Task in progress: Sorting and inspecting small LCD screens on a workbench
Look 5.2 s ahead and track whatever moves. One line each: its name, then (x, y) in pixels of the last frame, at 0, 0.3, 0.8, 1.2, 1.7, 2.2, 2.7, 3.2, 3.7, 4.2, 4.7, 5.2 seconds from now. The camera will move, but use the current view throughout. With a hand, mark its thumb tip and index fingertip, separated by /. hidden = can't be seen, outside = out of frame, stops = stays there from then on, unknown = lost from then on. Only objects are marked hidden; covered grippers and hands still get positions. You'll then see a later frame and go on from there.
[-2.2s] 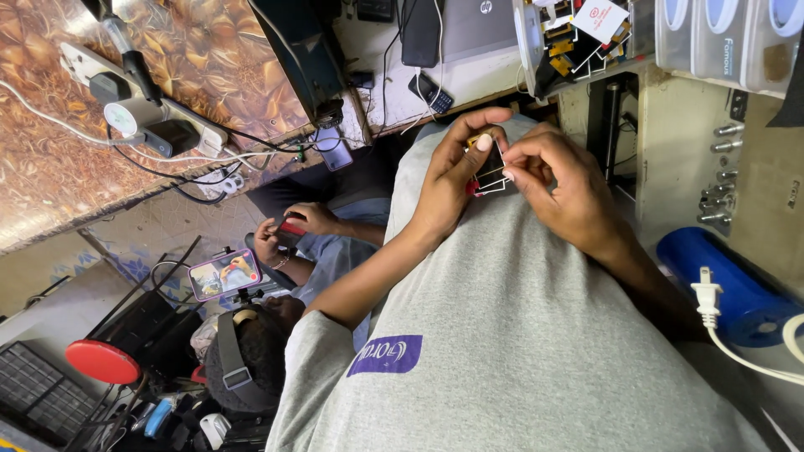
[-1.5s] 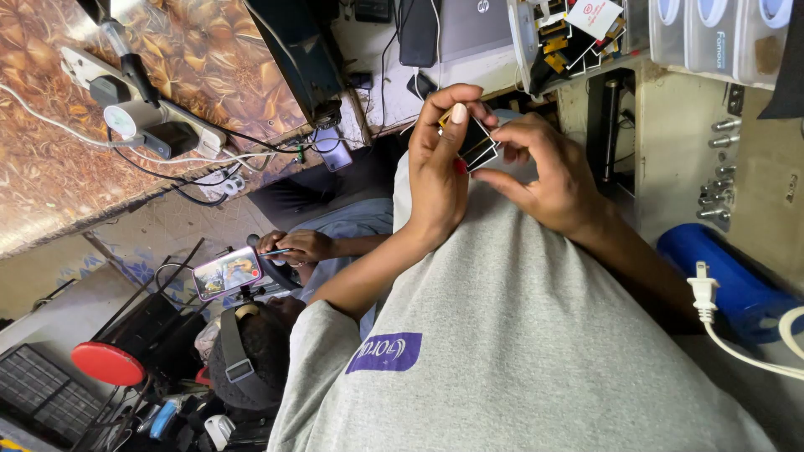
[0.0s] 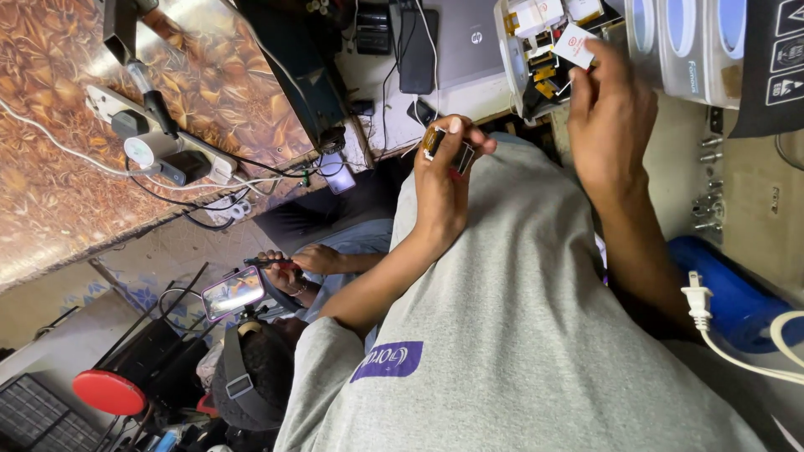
rubber-banded bundle of small LCD screens: (450, 149) (457, 150) (459, 149) (467, 149) (454, 155) (452, 158) (451, 153) (431, 155) (426, 154) (421, 153) (450, 143) (498, 114)
small LCD screen with red-stamped back: (577, 45) (580, 45) (582, 41) (550, 114) (518, 137) (516, 140) (518, 135) (495, 134) (487, 133) (477, 134) (506, 128) hidden
small LCD screen with green tab: hidden hidden hidden hidden hidden hidden hidden hidden hidden hidden (547, 114) (568, 133)
left hand: (456, 127)/(465, 129) (466, 128)/(475, 133) (474, 127)/(478, 129) (505, 137)/(503, 123) (495, 135)/(489, 151) (494, 135)/(484, 157) (493, 131)/(483, 152) (469, 136)/(465, 150) (460, 132)/(455, 153) (453, 133)/(450, 154) (489, 128)/(480, 142) (544, 113)/(532, 95)
right hand: (575, 74)/(584, 49) (573, 70)/(590, 40) (587, 56)/(586, 42) (568, 112)/(563, 128) (536, 175)/(532, 190) (529, 193)/(525, 193) (530, 188)/(522, 189) (531, 150)/(532, 126) (564, 88)/(595, 47) (569, 93)/(588, 74) (566, 112)/(559, 114) (578, 131)/(575, 141)

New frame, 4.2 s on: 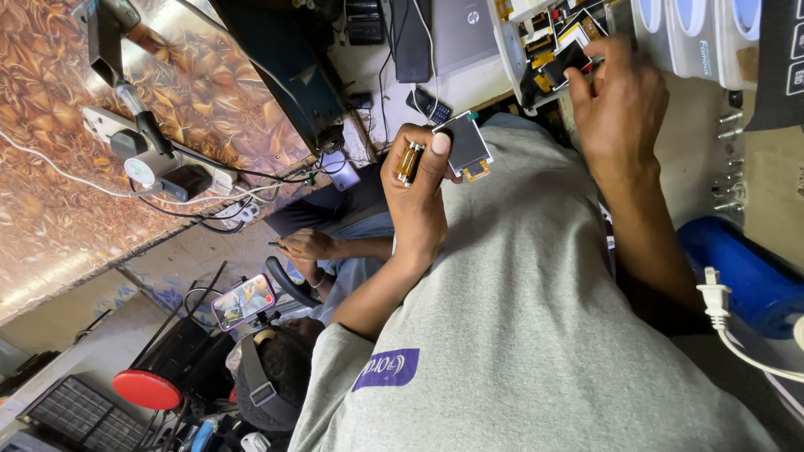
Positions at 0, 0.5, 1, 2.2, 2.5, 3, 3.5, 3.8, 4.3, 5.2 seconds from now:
rubber-banded bundle of small LCD screens: (410, 161) (441, 146) (492, 108) (471, 130) (465, 133) (463, 137) (460, 139) (457, 139) (455, 139) (459, 131)
small LCD screen with red-stamped back: (462, 144) (493, 134) hidden hidden hidden hidden hidden hidden hidden hidden
small LCD screen with green tab: hidden (545, 101) (569, 120) (515, 136) (507, 138) (506, 141) (502, 142) (500, 141) (496, 143) (501, 135)
loose bunch of small LCD screens: hidden hidden hidden hidden hidden hidden hidden (571, 48) (561, 61) (614, 55)
left hand: (441, 138)/(441, 159) (481, 128)/(473, 142) (540, 105)/(527, 85) (510, 124)/(500, 127) (502, 126)/(493, 129) (499, 130)/(490, 133) (495, 131)/(487, 132) (492, 132)/(484, 133) (490, 131)/(482, 133) (492, 123)/(487, 126)
right hand: (570, 73)/(589, 52) (566, 99)/(558, 101) (579, 118)/(577, 128) (544, 115)/(545, 111) (554, 78)/(553, 61) (543, 70)/(573, 28) (549, 68)/(588, 26) (563, 66)/(597, 34) (559, 72)/(584, 49) (619, 64)/(645, 36)

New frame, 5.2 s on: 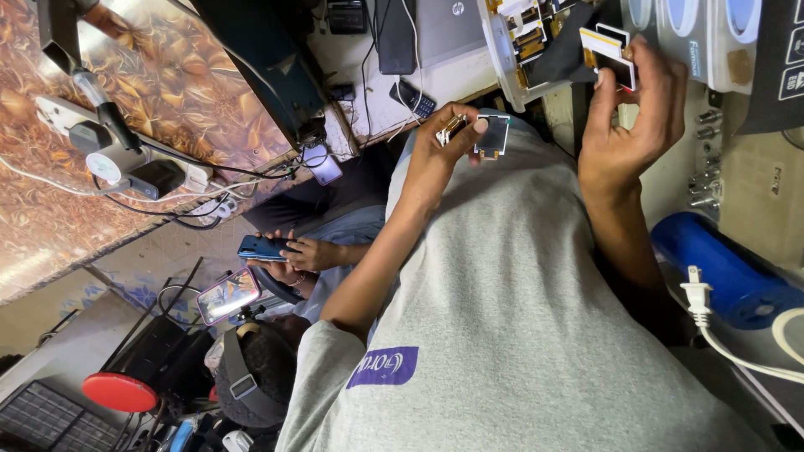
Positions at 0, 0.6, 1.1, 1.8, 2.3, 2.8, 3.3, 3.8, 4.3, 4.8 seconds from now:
rubber-banded bundle of small LCD screens: (451, 129) (464, 124) (452, 133) (436, 128) (445, 133) (452, 149) (450, 160) (446, 158) (439, 156) (430, 145)
small LCD screen with green tab: (492, 134) (506, 129) (497, 138) (479, 128) (491, 132) (501, 153) hidden hidden hidden hidden
loose bunch of small LCD screens: (608, 56) (547, 102) (575, 108) (585, 93) (563, 109) (558, 164) (513, 170) (503, 158) (497, 145) (482, 132)
left hand: (484, 122)/(479, 125) (501, 117)/(494, 120) (487, 128)/(482, 130) (470, 122)/(465, 122) (478, 122)/(477, 115) (490, 138)/(489, 127) (478, 149)/(489, 130) (490, 151)/(483, 126) (479, 143)/(470, 126) (466, 132)/(458, 114)
right hand: (612, 66)/(638, 38) (553, 114)/(559, 82) (586, 109)/(586, 92) (592, 106)/(590, 76) (568, 121)/(572, 98) (550, 173)/(577, 159) (521, 176)/(510, 177) (561, 153)/(543, 163) (622, 88)/(616, 68) (566, 59)/outside

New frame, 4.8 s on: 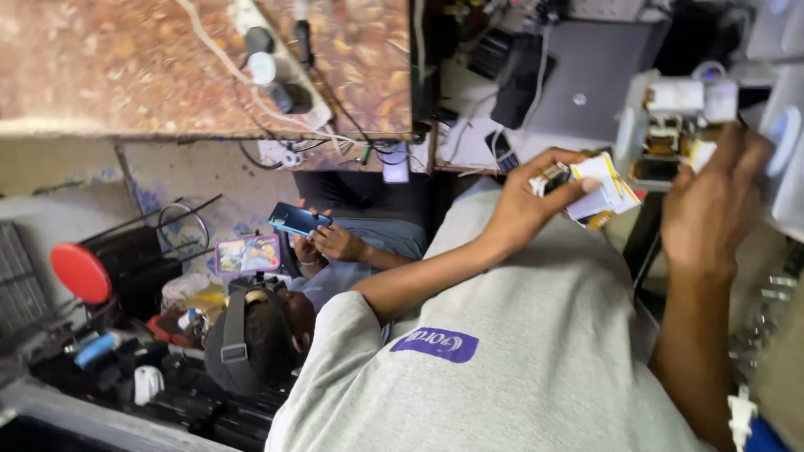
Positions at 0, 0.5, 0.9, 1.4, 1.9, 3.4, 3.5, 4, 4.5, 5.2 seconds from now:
rubber-banded bundle of small LCD screens: (549, 180) (540, 168) (538, 166) (549, 171) (559, 173) (486, 144) (486, 144) (489, 142) (492, 143) (497, 148)
loose bunch of small LCD screens: (601, 190) (586, 175) (582, 175) (601, 181) (607, 181) (523, 140) (522, 141) (524, 141) (528, 141) (532, 146)
small grey LCD screen with orange ribbon: (701, 154) (695, 158) (692, 156) (663, 178) (645, 187) (540, 146) (539, 147) (543, 145) (546, 146) (551, 151)
left hand: (590, 182)/(586, 167) (579, 170)/(579, 155) (576, 167)/(576, 153) (592, 172)/(588, 161) (607, 174)/(603, 165) (521, 140)/(511, 136) (520, 141)/(510, 135) (525, 139)/(516, 136) (528, 139)/(518, 135) (532, 146)/(521, 141)
right hand: (683, 172)/(726, 124) (692, 164)/(710, 123) (696, 171)/(694, 152) (686, 181)/(690, 188) (679, 217)/(678, 216) (733, 192)/(736, 149) (729, 196)/(734, 150) (679, 184)/(700, 160) (656, 176)/(686, 170) (679, 178)/(722, 138)

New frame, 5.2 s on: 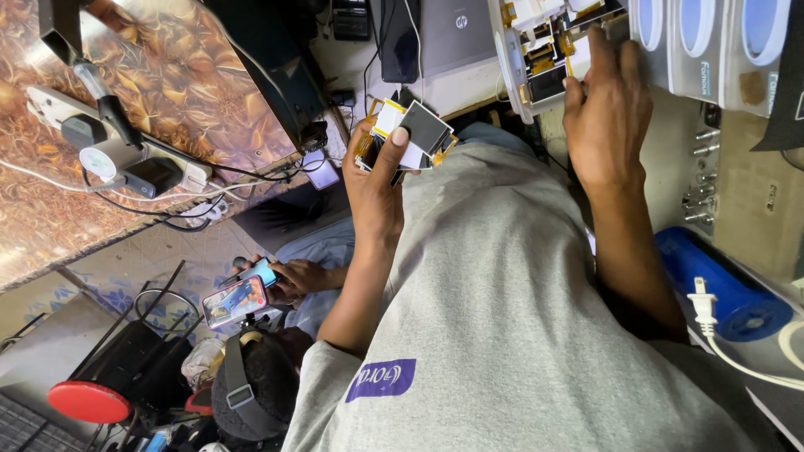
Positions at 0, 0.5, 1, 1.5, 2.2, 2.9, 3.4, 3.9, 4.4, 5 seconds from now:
rubber-banded bundle of small LCD screens: (369, 151) (368, 150) (368, 149) (369, 147) (378, 147) (384, 148) (453, 94) (480, 70) (512, 43) (516, 137)
loose bunch of small LCD screens: (403, 132) (402, 130) (402, 131) (404, 130) (414, 129) (421, 129) (502, 80) (565, 30) (579, 77) (579, 77)
small grey LCD screen with orange ribbon: (425, 128) (425, 126) (425, 127) (427, 126) (437, 126) (443, 126) (521, 83) (554, 78) (591, 73) (591, 73)
small black LCD screen with wide ribbon: (579, 56) (580, 55) (590, 67) (609, 135) (623, 230) (618, 275) (725, 244) (722, 225) (693, 206) (660, 218)
left hand: (401, 135)/(393, 128) (401, 134)/(394, 129) (400, 132)/(394, 122) (402, 129)/(397, 124) (412, 129)/(405, 118) (418, 130)/(409, 122) (500, 84)/(486, 72) (579, 39)/(570, 17) (562, 28)/(574, 14) (467, 90)/(590, 68)
right hand: (573, 82)/(594, 26) (587, 76)/(595, 50) (611, 79)/(613, 76) (629, 163)/(622, 172) (609, 238)/(641, 256) (597, 236)/(659, 286) (728, 255)/(752, 264) (720, 247)/(746, 253) (690, 221)/(729, 232) (671, 238)/(711, 240)

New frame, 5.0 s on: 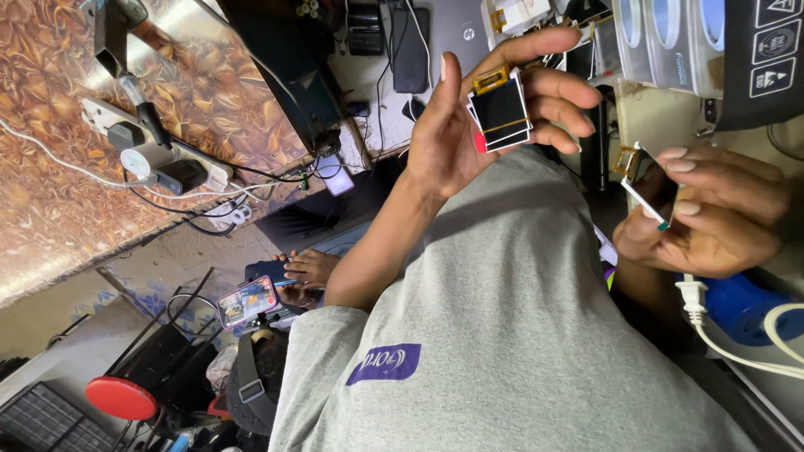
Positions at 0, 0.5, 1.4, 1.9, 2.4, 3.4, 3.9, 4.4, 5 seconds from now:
rubber-banded bundle of small LCD screens: (500, 110) (462, 75) hidden hidden hidden hidden hidden hidden hidden
loose bunch of small LCD screens: (568, 57) (568, 57) (568, 57) (568, 57) (568, 57) (587, 20) (585, 40) (605, 57) (570, 46)
small grey LCD screen with orange ribbon: (582, 55) (582, 55) (582, 55) (582, 55) (582, 55) (576, 54) (573, 53) (583, 73) (549, 53)
small black LCD screen with wide ribbon: (649, 188) (670, 154) (625, 155) (610, 149) (604, 146) (604, 145) (612, 145) (633, 126) (590, 103)
left hand: (449, 63)/(570, 41) (476, 49)/(489, 16) (550, 14)/(537, 14) (567, 7)/(546, 11) unknown
right hand: (659, 205)/(699, 205) (696, 169)/(734, 157) (654, 162)/(659, 140) (641, 154)/(642, 135) (636, 149)/(634, 129) (624, 131)/(617, 126) (628, 108)/(607, 107) (617, 114)/(613, 91) (561, 87)/(576, 70)

